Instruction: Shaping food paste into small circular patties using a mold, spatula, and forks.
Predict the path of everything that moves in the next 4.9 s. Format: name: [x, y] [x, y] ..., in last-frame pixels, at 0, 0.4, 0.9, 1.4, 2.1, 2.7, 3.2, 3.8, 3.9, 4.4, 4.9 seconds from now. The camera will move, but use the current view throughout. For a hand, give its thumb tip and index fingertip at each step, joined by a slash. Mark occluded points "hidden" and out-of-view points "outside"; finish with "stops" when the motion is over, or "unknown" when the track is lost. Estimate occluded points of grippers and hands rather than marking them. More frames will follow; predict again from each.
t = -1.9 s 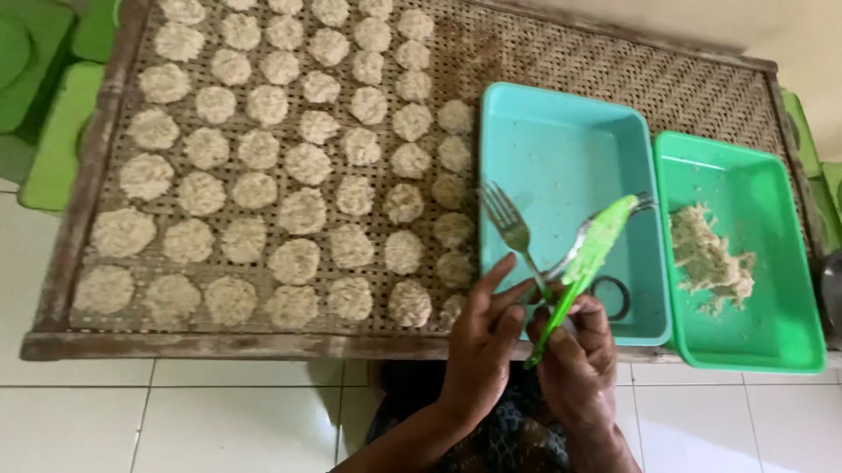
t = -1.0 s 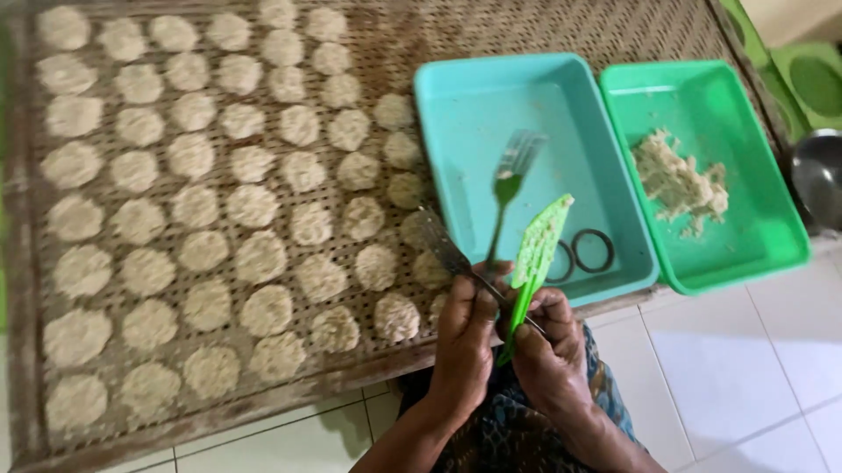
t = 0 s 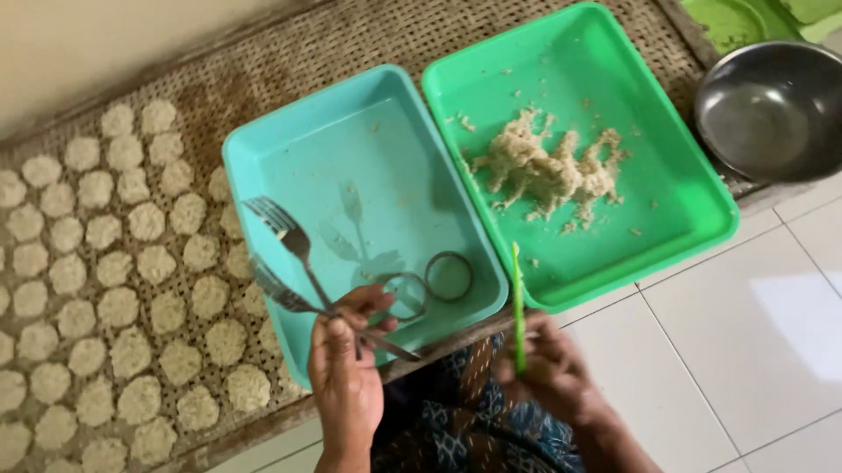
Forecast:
green plastic spatula: [518, 310] [622, 222] [607, 198] [591, 210] [580, 215] [516, 268] [473, 273] [483, 271] [484, 271] [463, 272] [470, 279]
metal fork: [334, 317] [332, 318] [316, 321] [319, 313] [325, 321] [363, 313] [390, 321] [390, 320] [389, 321] [360, 317] [396, 319]
metal fork: [316, 282] [326, 287] [308, 292] [319, 273] [357, 294] [378, 303] [384, 320] [383, 325] [382, 324] [355, 322] [388, 322]
small lump of pale food paste: hidden hidden hidden hidden [531, 207] [458, 262] [438, 280] [430, 278] [427, 276] [429, 277] [433, 287]
left hand: [339, 322]/[364, 330] [340, 331]/[363, 334] [321, 335]/[346, 337] [322, 333]/[350, 340] [349, 341]/[371, 332] [360, 351]/[358, 320] [374, 361]/[378, 331] [373, 361]/[375, 332] [371, 360]/[376, 332] [344, 364]/[343, 331] [378, 362]/[382, 331]
right hand: [520, 362]/[519, 335] [638, 264]/[656, 236] [633, 222]/[622, 193] [621, 233]/[601, 203] [605, 232]/[584, 205] [556, 285]/[522, 253] [527, 292]/[487, 264] [557, 292]/[512, 263] [557, 294]/[512, 264] [532, 294]/[481, 261] [532, 298]/[484, 268]

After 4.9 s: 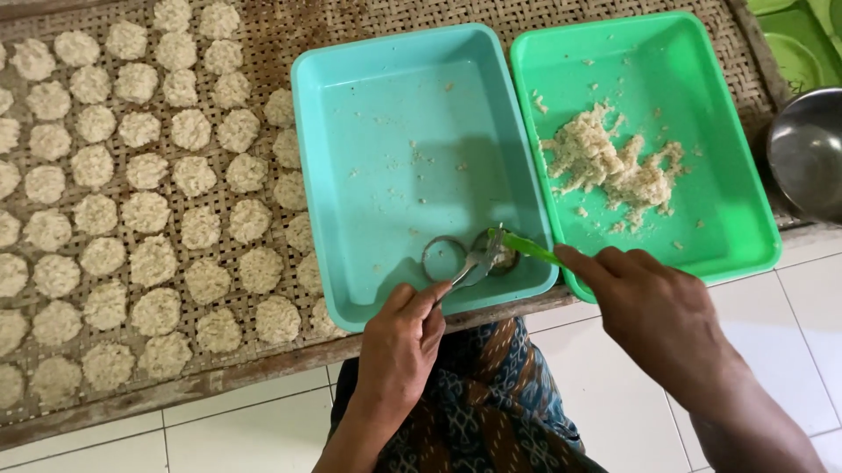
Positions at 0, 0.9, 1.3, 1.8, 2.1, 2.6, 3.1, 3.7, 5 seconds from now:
green plastic spatula: [545, 255] [713, 211] [686, 209] [676, 210] [679, 216] [701, 222] [506, 272] [491, 266] [667, 255]
metal fork: [463, 279] [462, 274] [455, 272] [446, 272] [438, 271] [406, 270] [410, 307] [409, 315] [361, 314]
metal fork: [455, 280] [455, 273] [448, 273] [438, 275] [430, 277] [403, 273] [402, 312] [400, 307] [391, 295]
small lump of pale food paste: hidden hidden hidden [620, 198] [621, 202] [648, 195] [450, 275] [429, 270] [421, 268]
left hand: [438, 315]/[448, 287] [432, 316]/[443, 281] [428, 311]/[436, 276] [422, 315]/[428, 279] [415, 313]/[422, 279] [390, 309]/[392, 280] [395, 336]/[401, 309] [386, 344]/[393, 311] [371, 341]/[381, 305]
right hand: [606, 286]/[563, 247] [748, 234]/[735, 210] [720, 231]/[699, 205] [707, 227]/[689, 199] [711, 228]/[692, 214] [732, 231]/[711, 209] [551, 280]/[529, 249] [559, 279]/[515, 248] [690, 285]/[703, 244]

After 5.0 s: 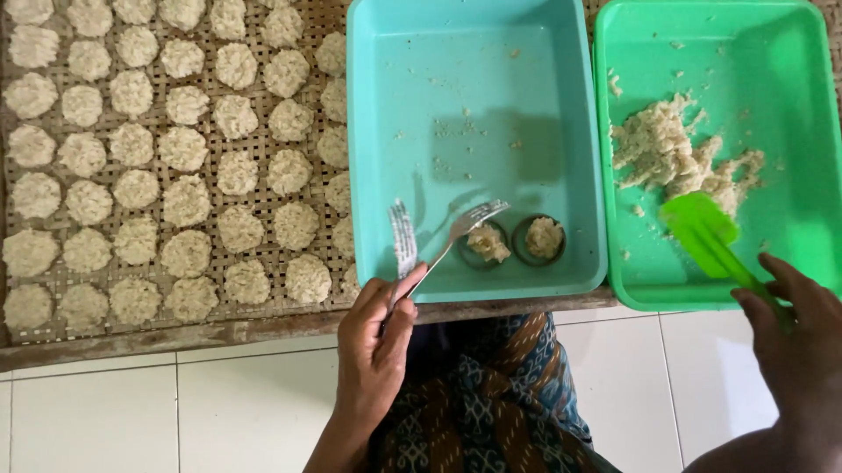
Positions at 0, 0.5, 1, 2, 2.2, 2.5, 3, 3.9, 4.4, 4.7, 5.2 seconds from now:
green plastic spatula: [730, 263] [727, 239] stops
metal fork: [403, 276] [413, 288] [429, 306] [624, 292] [670, 296] [645, 291] [607, 266] [561, 246] [567, 244] [546, 247] [549, 238]
metal fork: [435, 261] [463, 235] [470, 246] [381, 273] [364, 255] [383, 246] [410, 272] [417, 275] [412, 276] stops
left hand: [410, 304]/[424, 270] [440, 299]/[450, 259] [482, 321]/[465, 264] [315, 310]/[304, 291] [290, 297]/[300, 273] [298, 302]/[320, 273] [337, 310]/[365, 304] [397, 289]/[416, 276] [379, 295]/[400, 283] [393, 284]/[412, 271] [385, 290]/[404, 276]
right hand: [746, 298]/[770, 257] [480, 364]/[481, 345] [470, 354]/[466, 348] [727, 316]/[730, 303] [777, 307]/[778, 293] [770, 312]/[758, 284] [644, 277]/[660, 259] [580, 250]/[587, 247] [588, 260]/[594, 253] [561, 253]/[566, 251] [559, 258]/[564, 255]

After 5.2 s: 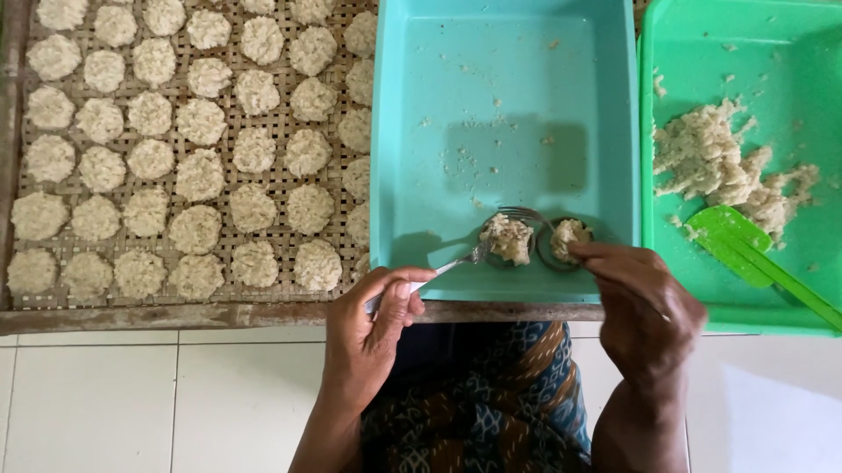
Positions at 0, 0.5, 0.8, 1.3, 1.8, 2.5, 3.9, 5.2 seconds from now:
metal fork: [579, 250] [605, 258] [591, 265] [588, 262] [574, 258] [559, 258] [585, 263] [582, 268]
metal fork: [433, 273] [441, 261] [445, 268] [445, 263] [421, 261] [412, 260] [435, 284] [439, 280]
left hand: [408, 290]/[427, 277] [419, 278]/[437, 264] [421, 283]/[442, 270] [431, 273]/[449, 261] [396, 280]/[416, 267] [386, 278]/[408, 265] [407, 296]/[427, 287] [411, 289]/[436, 284]
right hand: [588, 271]/[594, 269] [636, 282]/[641, 279] [601, 275]/[612, 274] [616, 283]/[620, 277] [586, 278]/[593, 278] [585, 287]/[587, 284] [608, 270]/[614, 261] [600, 278]/[606, 272]

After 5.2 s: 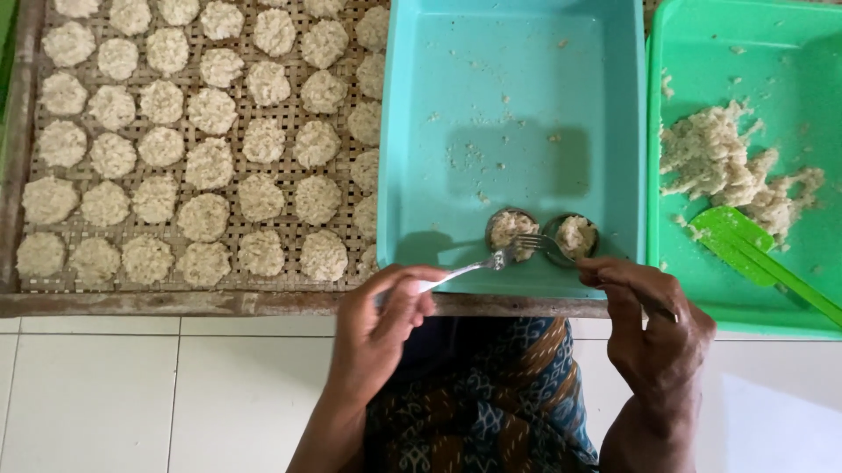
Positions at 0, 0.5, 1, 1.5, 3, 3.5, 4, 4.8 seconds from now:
metal fork: [588, 268] [572, 270] [589, 270] [593, 270] [575, 246] [586, 256] [574, 243] [587, 247]
metal fork: [445, 277] [425, 270] [434, 279] [445, 281] [436, 263] [423, 262] [426, 265] [432, 269]
left hand: [417, 285]/[441, 281] [396, 284]/[418, 271] [410, 287]/[433, 278] [426, 290]/[445, 281] [415, 278]/[435, 265] [396, 278]/[417, 266] [402, 280]/[422, 269] [410, 286]/[428, 273]
right hand: [606, 278]/[612, 272] [592, 278]/[596, 270] [606, 279]/[616, 274] [610, 271]/[616, 269] [596, 252]/[597, 250] [607, 259]/[610, 256] [592, 246]/[590, 239] [608, 255]/[602, 247]

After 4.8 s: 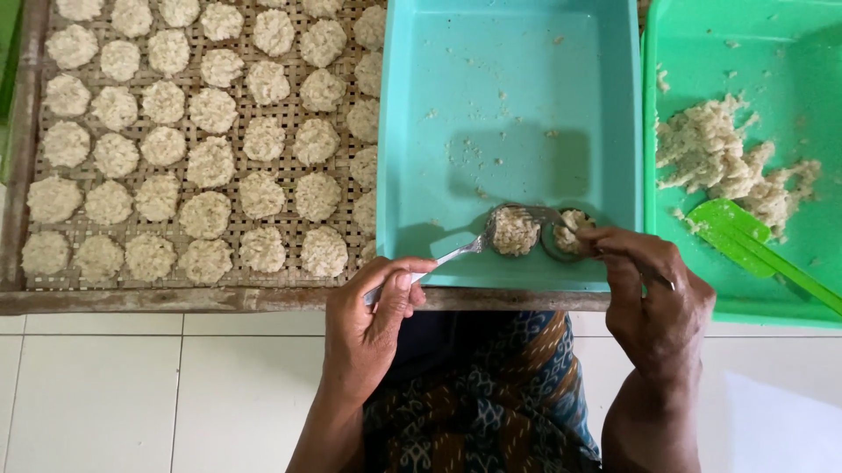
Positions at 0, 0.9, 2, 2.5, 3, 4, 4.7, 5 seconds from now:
metal fork: [588, 240] [605, 267] [688, 265] [655, 272] [664, 269] [662, 257] [658, 261] [654, 265]
metal fork: [433, 264] [429, 264] [449, 264] [522, 271] [515, 270] [532, 251] [515, 256] [502, 258]
left hand: [410, 280]/[428, 268] [405, 280]/[425, 265] [420, 280]/[440, 272] [507, 282]/[525, 270] [499, 282]/[515, 271] [518, 261]/[535, 249] [493, 273]/[513, 257] [487, 268]/[505, 255]
right hand: [609, 249]/[603, 241] [639, 274]/[641, 268] [730, 272]/[741, 262] [684, 275]/[684, 269] [698, 276]/[693, 265] [687, 273]/[689, 269] [687, 271]/[691, 268] [680, 275]/[685, 274]

